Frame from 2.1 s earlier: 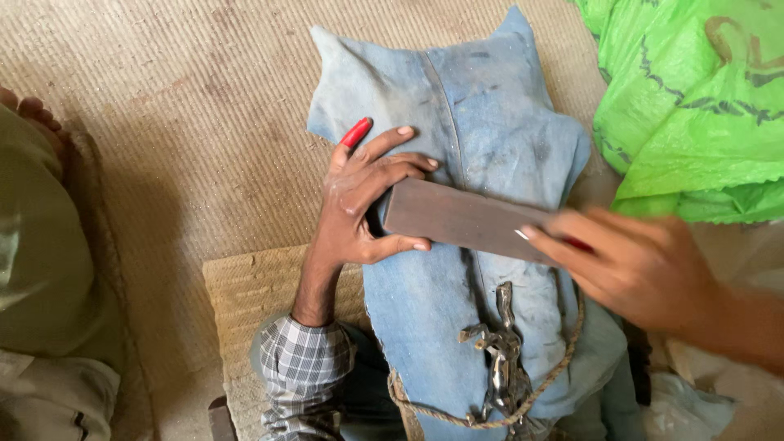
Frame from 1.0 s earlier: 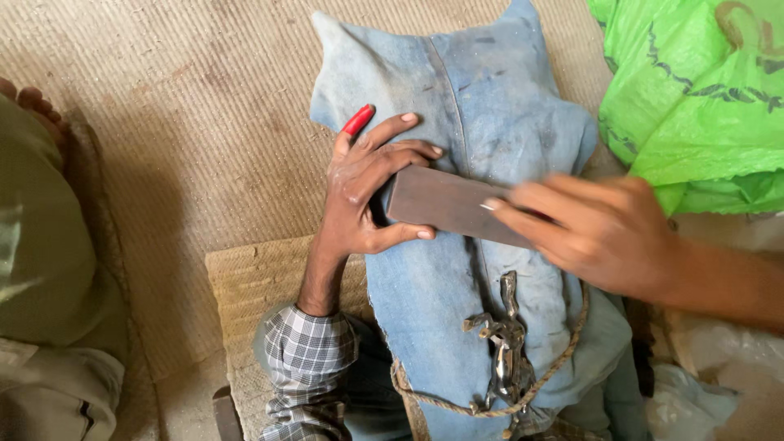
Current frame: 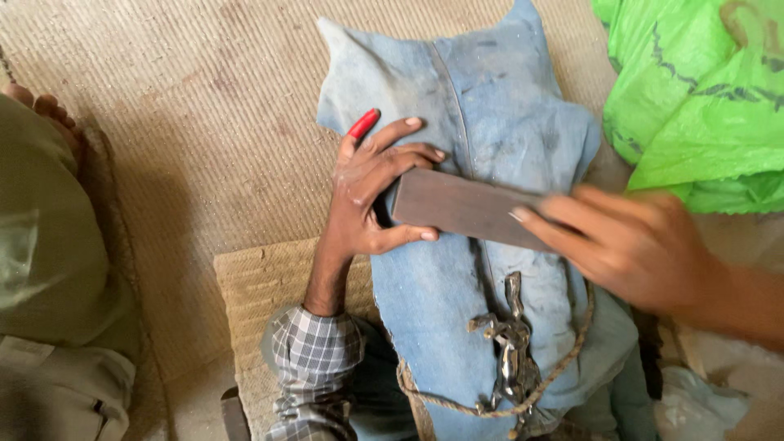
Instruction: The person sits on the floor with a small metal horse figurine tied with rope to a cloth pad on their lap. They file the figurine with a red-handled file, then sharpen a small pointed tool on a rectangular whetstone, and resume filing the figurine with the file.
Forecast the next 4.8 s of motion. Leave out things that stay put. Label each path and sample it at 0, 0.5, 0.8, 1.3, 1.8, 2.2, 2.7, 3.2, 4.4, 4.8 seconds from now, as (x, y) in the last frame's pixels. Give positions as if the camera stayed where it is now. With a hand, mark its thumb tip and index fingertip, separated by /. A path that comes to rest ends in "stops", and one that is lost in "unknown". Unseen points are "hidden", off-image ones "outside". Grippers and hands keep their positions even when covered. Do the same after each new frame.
small pointed tool with red handle: (554, 223) (617, 254) (525, 208) (594, 241) (622, 256) (626, 257) (592, 235) (517, 207) (628, 267) (626, 272)
rectangular whetstone: (483, 211) (487, 212) (482, 211) (484, 212) (491, 212) (489, 213) (488, 210) (482, 211) (482, 222) (478, 230)
left hand: (444, 238)/(431, 172) (446, 238)/(433, 171) (444, 239)/(432, 171) (444, 239)/(430, 170) (447, 240)/(434, 173) (448, 239)/(435, 172) (449, 238)/(436, 170) (442, 239)/(429, 172) (440, 253)/(424, 181) (434, 260)/(416, 185)
right hand: (563, 231)/(522, 211) (602, 250)/(557, 229) (557, 226)/(518, 211) (573, 235)/(533, 221) (584, 237)/(531, 219) (600, 247)/(561, 233) (580, 238)/(541, 222) (545, 221)/(502, 205) (623, 283)/(589, 257) (608, 293)/(597, 265)

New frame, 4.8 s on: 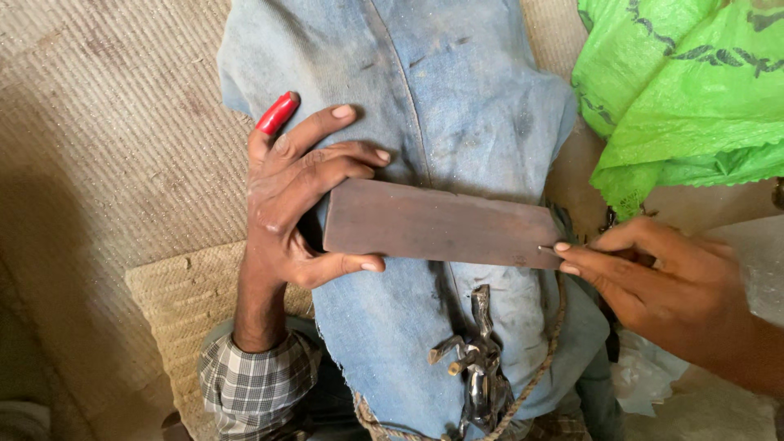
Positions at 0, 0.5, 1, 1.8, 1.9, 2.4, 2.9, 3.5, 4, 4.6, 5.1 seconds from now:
small pointed tool with red handle: (594, 255) (585, 263) (596, 252) (602, 258) (605, 257) (564, 233) (479, 191) (588, 244) (570, 230) (472, 184) (547, 213)
rectangular whetstone: (441, 225) (439, 226) (442, 224) (446, 221) (447, 219) (449, 209) (443, 204) (455, 207) (453, 203) stops
left hand: (392, 263)/(367, 176) (390, 271)/(366, 180) (393, 265)/(370, 175) (398, 261)/(377, 175) (399, 258)/(378, 172) (404, 247)/(386, 165) (403, 243)/(385, 162) (406, 240)/(388, 160) (407, 237)/(389, 159) (408, 235)/(391, 156) (410, 232)/(394, 155)
right hand: (576, 276)/(566, 249) (581, 267)/(563, 249) (578, 271)/(558, 248) (589, 267)/(571, 251) (577, 259)/(558, 242) (555, 241)/(522, 220) (512, 219)/(478, 202) (549, 237)/(523, 221) (549, 234)/(514, 216) (503, 213)/(467, 193) (534, 221)/(502, 204)

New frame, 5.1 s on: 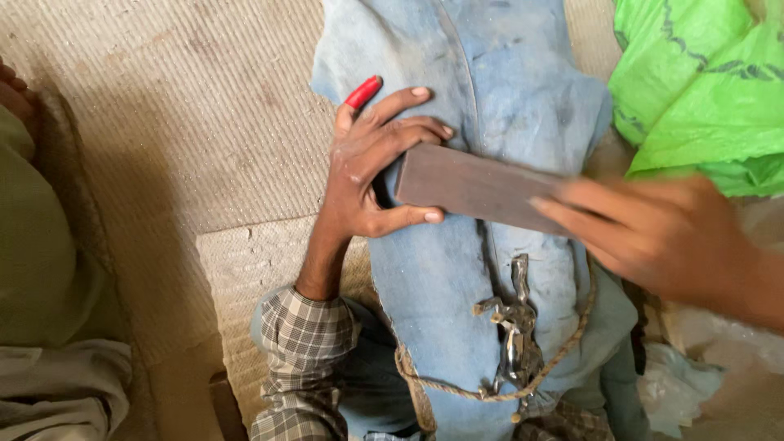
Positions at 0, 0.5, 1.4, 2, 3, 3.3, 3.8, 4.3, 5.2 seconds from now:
small pointed tool with red handle: (579, 211) (624, 234) (588, 212) (503, 169) (628, 232) (523, 176) (589, 209) (624, 232) (623, 236)
right hand: (566, 219)/(536, 201) (583, 228)/(550, 208) (579, 221)/(544, 199) (548, 204)/(514, 184) (590, 230)/(557, 213) (553, 204)/(522, 188) (575, 222)/(547, 207) (578, 227)/(547, 208) (616, 259)/(594, 234)

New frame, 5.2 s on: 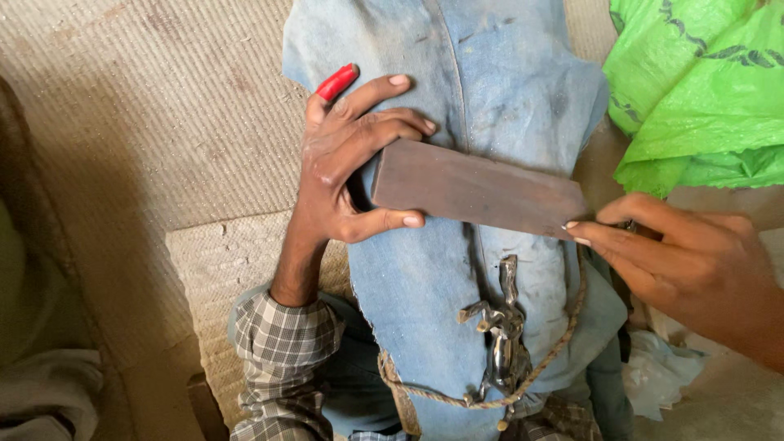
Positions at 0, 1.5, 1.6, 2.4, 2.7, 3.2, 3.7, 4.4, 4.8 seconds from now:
small pointed tool with red handle: (612, 229) (604, 256) (612, 250) (621, 246) (625, 248) (635, 252) (590, 219) (625, 230) (617, 224)
left hand: (430, 223)/(419, 144) (423, 238)/(408, 151) (424, 237)/(409, 150) (430, 233)/(416, 147) (432, 234)/(419, 148) (434, 227)/(422, 147) (435, 217)/(424, 142) (441, 211)/(431, 135) (443, 208)/(433, 132)
right hand: (604, 252)/(584, 227) (594, 264)/(590, 241) (592, 275)/(585, 243) (617, 268)/(588, 238) (617, 264)/(589, 239) (627, 260)/(596, 235) (573, 227)/(548, 203) (578, 222)/(548, 197) (582, 218)/(553, 196)

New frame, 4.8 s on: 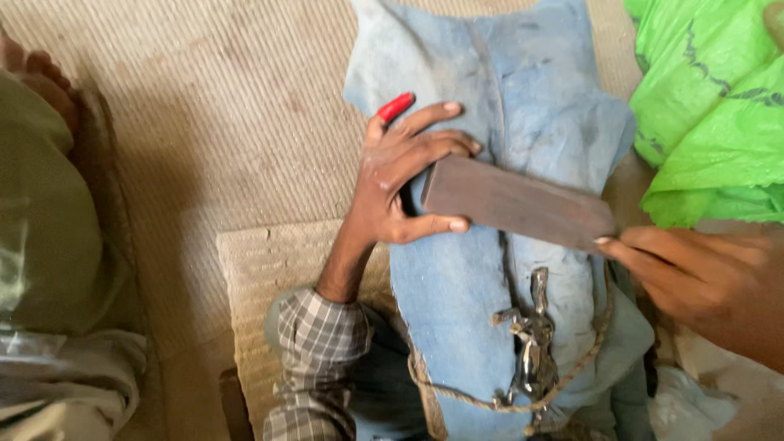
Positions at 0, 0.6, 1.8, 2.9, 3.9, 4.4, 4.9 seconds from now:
small pointed tool with red handle: (643, 251) (533, 187) (533, 184) (630, 246) (642, 244) (645, 264) (631, 280)
rectangular whetstone: (518, 203) (510, 202) (512, 199) (513, 199) (510, 203) (504, 216) (496, 225)
left hand: (472, 226)/(466, 155) (466, 226)/(460, 159) (467, 224)/(460, 157) (469, 223)/(462, 153) (465, 227)/(458, 157) (455, 245)/(447, 169) (442, 251)/(433, 175)
right hand: (608, 244)/(579, 221) (571, 220)/(538, 194) (564, 216)/(531, 192) (596, 239)/(562, 215) (652, 258)/(622, 238) (627, 274)/(621, 254) (625, 281)/(628, 265)

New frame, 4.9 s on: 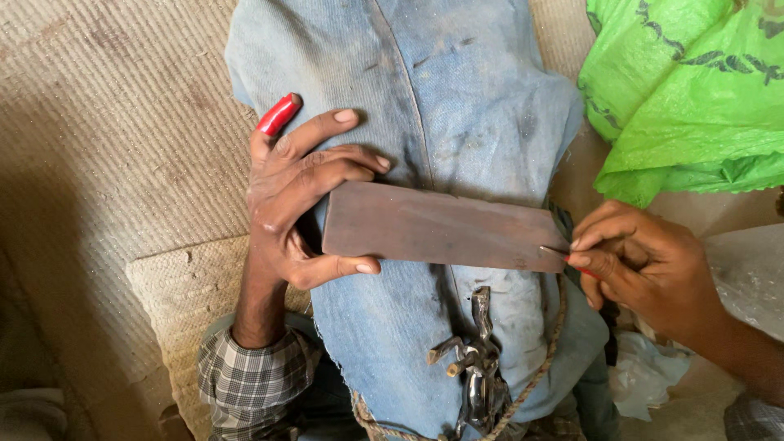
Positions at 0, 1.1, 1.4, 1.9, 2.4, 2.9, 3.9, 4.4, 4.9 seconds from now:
small pointed tool with red handle: (588, 262) (595, 251) (599, 260) (594, 248) (518, 210) (568, 234) (529, 203) (469, 175) (498, 194)
rectangular whetstone: (442, 228) (444, 224) (447, 221) (451, 215) (448, 205) (459, 202) (458, 196) stops
left hand: (385, 263)/(369, 176) (390, 258)/(374, 171) (395, 255)/(380, 169) (398, 251)/(385, 167) (403, 238)/(390, 160) (411, 230)/(399, 153) stops
right hand: (583, 263)/(585, 247) (574, 271)/(567, 248) (591, 258)/(568, 246) (602, 257)/(577, 244) (557, 233)/(523, 211) (560, 231)/(509, 205) (550, 214)/(512, 195) (527, 195)/(491, 180) (534, 210)/(493, 194)

